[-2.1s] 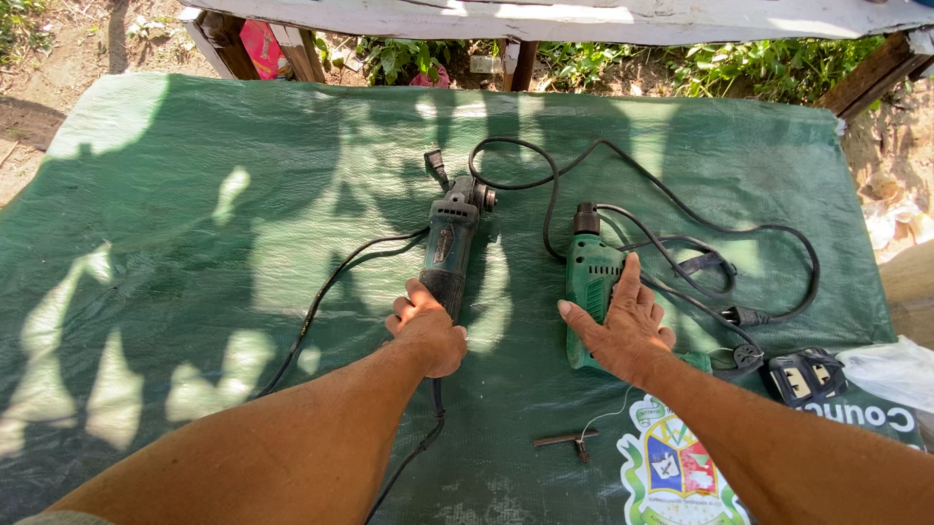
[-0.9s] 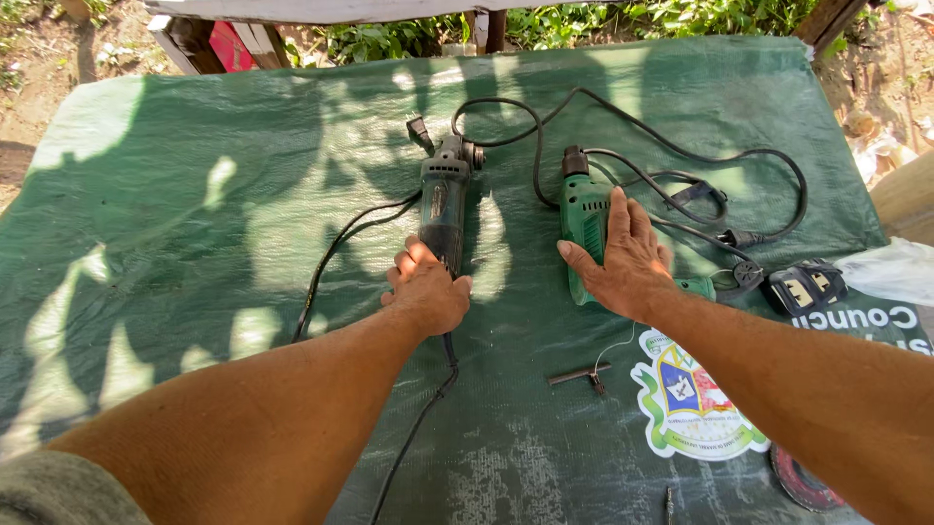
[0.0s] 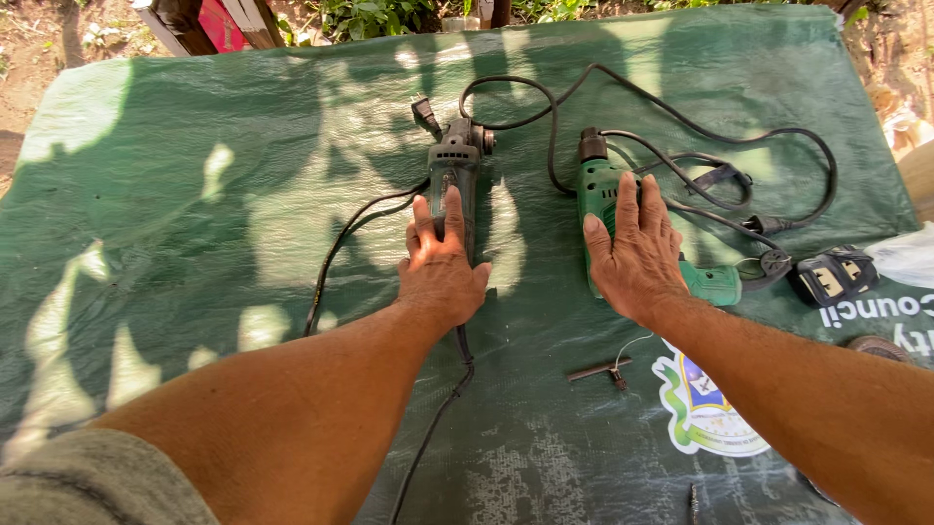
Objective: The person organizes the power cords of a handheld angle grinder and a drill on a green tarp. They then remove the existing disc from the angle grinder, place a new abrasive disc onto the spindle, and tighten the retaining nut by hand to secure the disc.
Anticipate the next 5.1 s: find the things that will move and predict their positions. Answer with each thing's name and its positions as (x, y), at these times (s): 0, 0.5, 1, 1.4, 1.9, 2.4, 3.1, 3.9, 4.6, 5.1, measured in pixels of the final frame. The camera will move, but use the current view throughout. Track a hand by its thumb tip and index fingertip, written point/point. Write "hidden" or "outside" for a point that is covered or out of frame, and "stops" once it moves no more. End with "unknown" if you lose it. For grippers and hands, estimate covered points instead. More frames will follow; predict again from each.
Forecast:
dark teal angle grinder with black cord: (454, 197) (452, 192) (453, 234) (462, 262) (436, 264) (271, 149) (437, 300) (500, 310) (439, 219) (414, 268)
left hand: (486, 271)/(447, 191) (482, 271)/(442, 186) (485, 311)/(415, 231) (496, 292)/(423, 267) (467, 278)/(457, 279) (311, 182)/(287, 155) (477, 304)/(462, 306) (531, 289)/(552, 318) (454, 190)/(465, 203) (415, 282)/(445, 280)
right hand: (588, 216)/(629, 171) (597, 231)/(643, 193) (549, 282)/(577, 232) (502, 306)/(520, 288) (463, 502)/(486, 512) (675, 514)/(687, 502) (452, 138)/(482, 128) (607, 107)/(581, 148) (428, 437)/(411, 431) (631, 275)/(624, 300)

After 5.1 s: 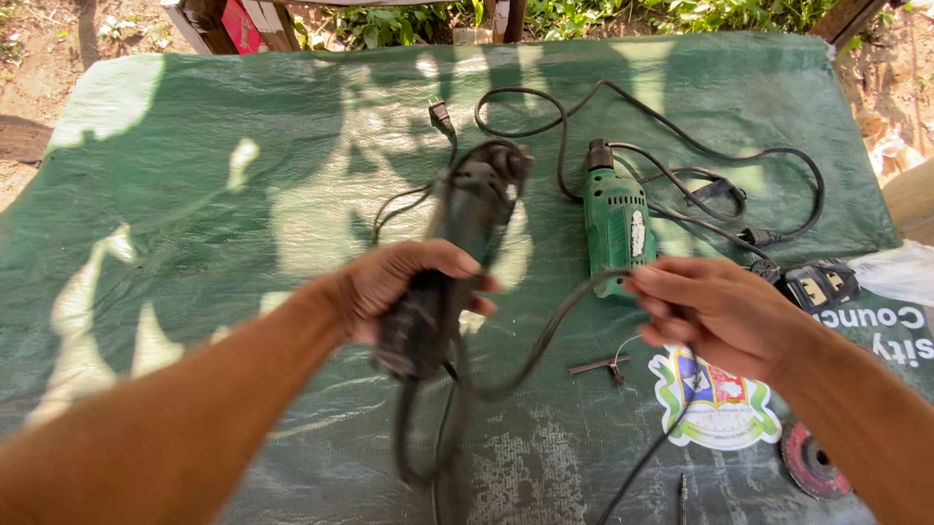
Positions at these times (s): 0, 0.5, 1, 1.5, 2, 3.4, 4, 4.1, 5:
dark teal angle grinder with black cord: (452, 260) (540, 318) (534, 328) (441, 271) (463, 253) (502, 334) (438, 282) (485, 323) (479, 383)
left hand: (459, 269)/(476, 274) (569, 297)/(585, 330) (566, 307)/(578, 328) (478, 293)/(475, 295) (502, 276)/(497, 277) (482, 406)/(508, 390) (461, 309)/(480, 327) (459, 379)/(483, 381) (477, 439)/(463, 417)
right hand: (650, 273)/(643, 297) (611, 201)/(595, 221) (636, 219)/(586, 243) (728, 334)/(722, 340) (630, 289)/(694, 232) (582, 314)/(582, 323) (585, 338)/(570, 376) (582, 302)/(578, 325) (529, 299)/(551, 295)

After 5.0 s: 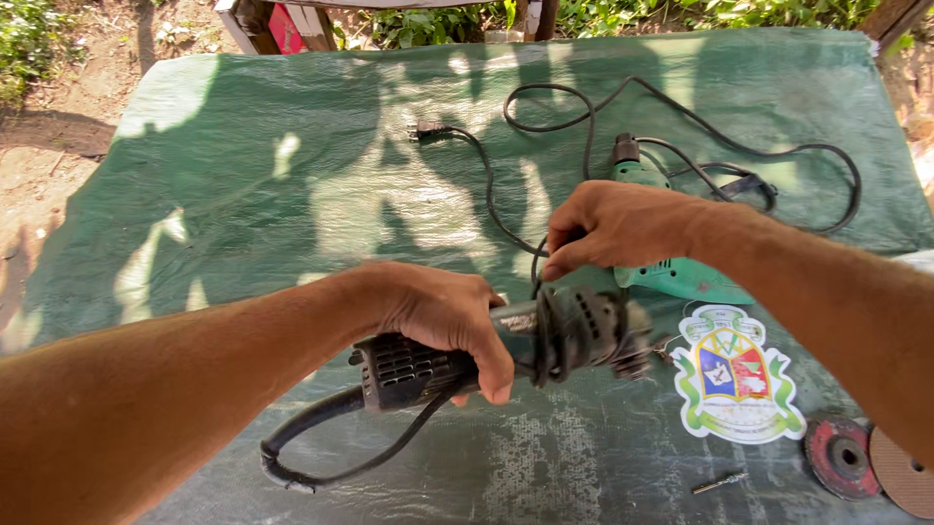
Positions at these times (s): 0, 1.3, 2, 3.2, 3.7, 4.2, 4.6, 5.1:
dark teal angle grinder with black cord: (496, 347) (464, 199) (490, 215) (465, 281) (433, 251) (454, 274) (458, 281) (458, 290)
left hand: (493, 395)/(481, 381) (489, 187)/(495, 201) (505, 218)/(505, 228) (486, 261)/(482, 264) (452, 227)/(449, 234) (475, 256)/(458, 262) (483, 268)/(466, 275) (491, 286)/(445, 278)
right hand: (547, 273)/(569, 272) (492, 328)/(550, 372) (654, 200)/(653, 219) (578, 269)/(578, 301) (602, 408)/(619, 413) (546, 328)/(522, 321) (556, 321)/(537, 268) (545, 337)/(531, 328)

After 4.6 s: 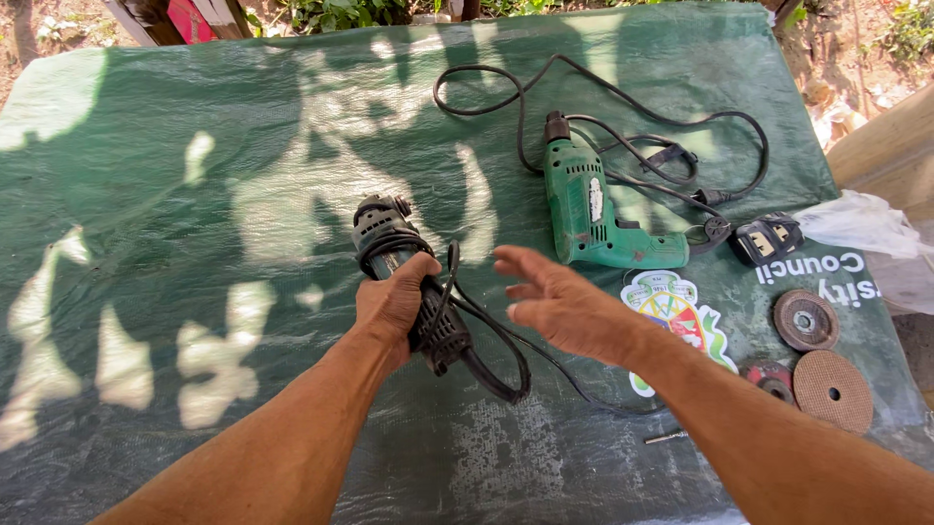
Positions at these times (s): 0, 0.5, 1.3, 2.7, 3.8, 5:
green electric drill with black cord: (585, 209) (585, 209) (585, 209) (531, 231) (463, 261) (468, 225)
metal chuck key on a string: (600, 327) (600, 327) (600, 327) (587, 321) (595, 315) (586, 219)
left hand: (437, 266)/(421, 274) (447, 284)/(401, 279) (437, 272)/(354, 266) (556, 235)/(499, 226) (474, 296)/(496, 243) (491, 173)/(493, 217)
right hand: (514, 313)/(491, 261) (505, 329)/(491, 322) (574, 156)/(602, 119) (740, 153)/(771, 94) (619, 125)/(613, 127) (651, 172)/(649, 175)

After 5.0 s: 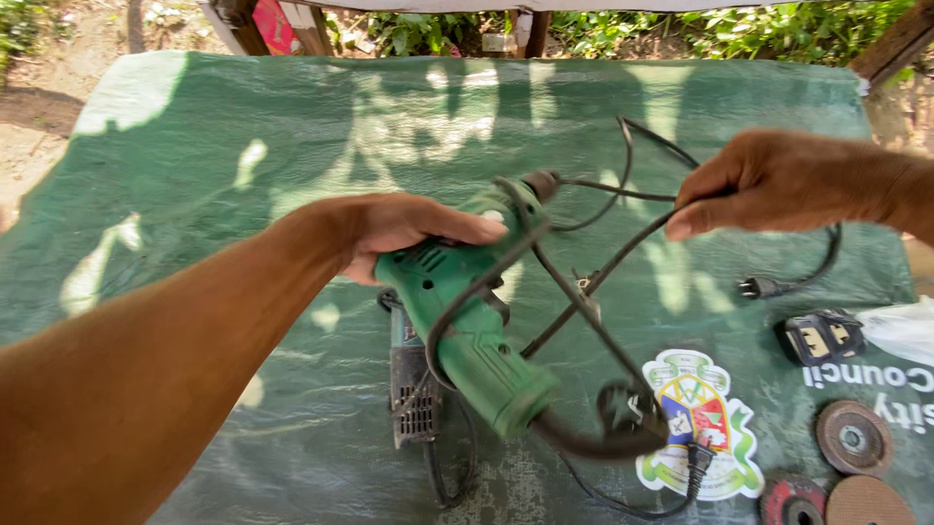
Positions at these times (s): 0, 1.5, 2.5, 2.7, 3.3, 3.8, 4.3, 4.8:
dark teal angle grinder with black cord: (413, 365) (413, 365) (413, 365) (413, 365) (413, 365) (413, 365) (403, 349) (409, 349)
green electric drill with black cord: (460, 284) (450, 318) (487, 205) (497, 280) (593, 257) (617, 260) stops
metal chuck key on a string: (587, 292) hidden hidden hidden (558, 313) (583, 317) stops
left hand: (492, 233)/(495, 270) (506, 297)/(484, 294) (458, 164)/(485, 183) (506, 219)/(530, 251) (602, 230)/(582, 241) (486, 211)/(450, 204) (443, 339)/(406, 353) (462, 338)/(407, 351)
right hand: (672, 244)/(671, 244) (620, 213)/(616, 202) (599, 322)/(599, 335) (652, 310)/(625, 292) (657, 207)/(638, 192) (676, 195)/(663, 124) (540, 436)/(557, 408) (562, 420)/(566, 413)

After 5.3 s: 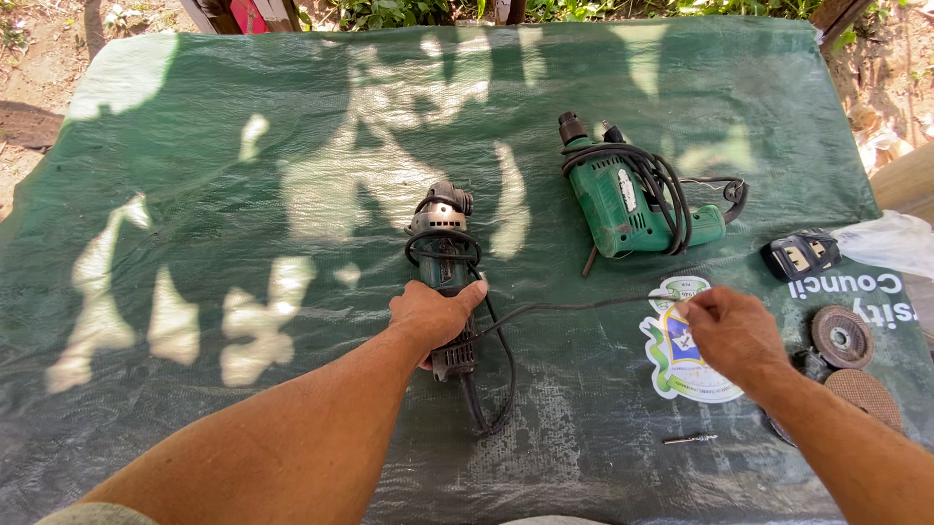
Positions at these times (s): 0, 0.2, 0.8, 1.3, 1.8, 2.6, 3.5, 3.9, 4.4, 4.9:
dark teal angle grinder with black cord: (445, 280) (447, 283) (449, 279) (445, 283) (446, 280) (445, 285) (439, 276) (434, 276) (434, 309) (416, 306)
left hand: (486, 287)/(435, 305) (486, 291)/(440, 308) (496, 299)/(417, 295) (495, 293)/(418, 293) (493, 287)/(412, 296) (473, 284)/(460, 297) (477, 230)/(409, 263) (460, 233)/(424, 274) (445, 234)/(470, 291) (430, 227)/(458, 286)
right hand: (681, 308)/(693, 310) (653, 341)/(667, 343) (510, 332)/(492, 266) (528, 365)/(522, 352) (483, 438)/(526, 447) (512, 450)/(537, 468) (601, 375)/(622, 368) (556, 332)/(575, 325) (522, 226)/(518, 207) (508, 264)/(508, 295)

